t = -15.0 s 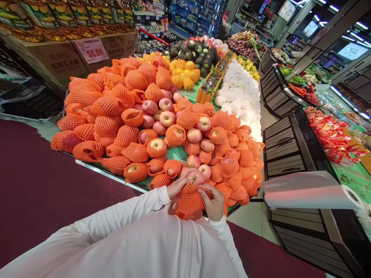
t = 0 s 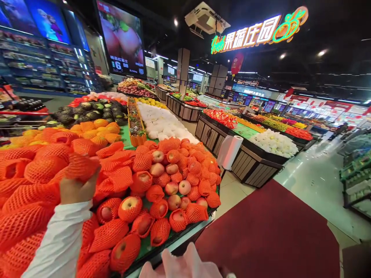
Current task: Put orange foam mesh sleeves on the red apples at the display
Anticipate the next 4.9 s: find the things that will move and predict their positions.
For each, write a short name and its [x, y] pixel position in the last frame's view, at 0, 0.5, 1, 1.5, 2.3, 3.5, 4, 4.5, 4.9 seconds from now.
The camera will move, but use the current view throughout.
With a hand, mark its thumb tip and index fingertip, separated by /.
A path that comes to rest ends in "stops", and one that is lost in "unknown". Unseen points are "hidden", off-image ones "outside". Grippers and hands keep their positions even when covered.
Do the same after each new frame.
orange foam mesh sleeve: [81, 168] [183, 240] [172, 248] [147, 252] outside [214, 184] [210, 180] [204, 203] [197, 210]
red apple: [174, 202] [174, 202] [174, 202] [174, 202] [174, 202] [175, 200] [175, 200] [182, 190] [191, 198]
left hand: [102, 171]/[98, 163] [192, 246]/[188, 224] [180, 263]/[171, 235] [114, 268]/[136, 233] [126, 276]/[132, 269] [173, 207]/[176, 198] [172, 205]/[176, 194] [184, 195]/[178, 188] [188, 202]/[188, 194]

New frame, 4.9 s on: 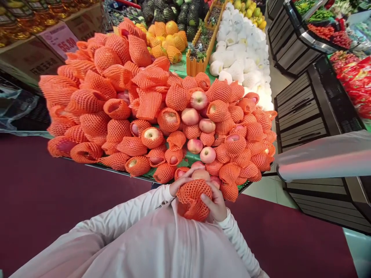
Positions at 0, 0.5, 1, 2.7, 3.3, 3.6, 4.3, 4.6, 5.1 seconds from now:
orange foam mesh sleeve: [194, 198] [158, 194] [141, 180] [183, 193] [201, 195] [220, 208] [236, 202] [208, 177] [193, 148]
red apple: [201, 177] [174, 166] [150, 161] [184, 193] [204, 196] [224, 210] [234, 203] [212, 175] [192, 146]
red apple: [195, 145] [195, 145] [195, 145] [195, 145] [195, 145] [195, 145] [191, 151] [165, 159] [162, 149]
left hand: [193, 180]/[202, 169] [168, 162]/[182, 157] [143, 156]/[161, 158] [182, 178]/[193, 185] [192, 191]/[189, 189] [203, 184]/[199, 181] [190, 158]/[189, 146] [162, 158]/[161, 155] [160, 148]/[157, 144]
right hand: [201, 195]/[199, 184] [157, 196]/[155, 191] [142, 175]/[147, 176] [169, 221]/[196, 178] [196, 202]/[208, 182] [212, 214]/[230, 198] [246, 209]/[246, 194] [202, 178]/[218, 165] [188, 154]/[192, 135]

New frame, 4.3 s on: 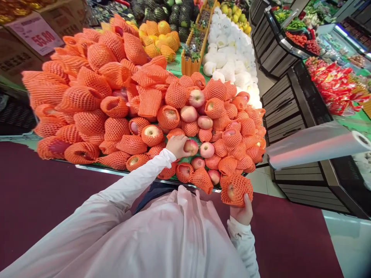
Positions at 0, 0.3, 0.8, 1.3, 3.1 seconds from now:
orange foam mesh sleeve: [236, 189] [210, 169] [193, 144] [190, 145] [190, 145]
red apple: [234, 191] [214, 167] [192, 142] stops
red apple: [191, 147] [168, 155] [164, 146] [160, 144] [160, 144]
orange foam mesh sleeve: [149, 103] [149, 103] [149, 103] [149, 103] [157, 171]
left hand: [191, 153]/[190, 141] [166, 153]/[164, 150] [163, 144]/[159, 141] [151, 133]/[148, 124] [146, 153]/[156, 158]
right hand: [246, 194]/[244, 182] [205, 170]/[218, 157] [188, 150]/[192, 132] [196, 153]/[203, 143] unknown

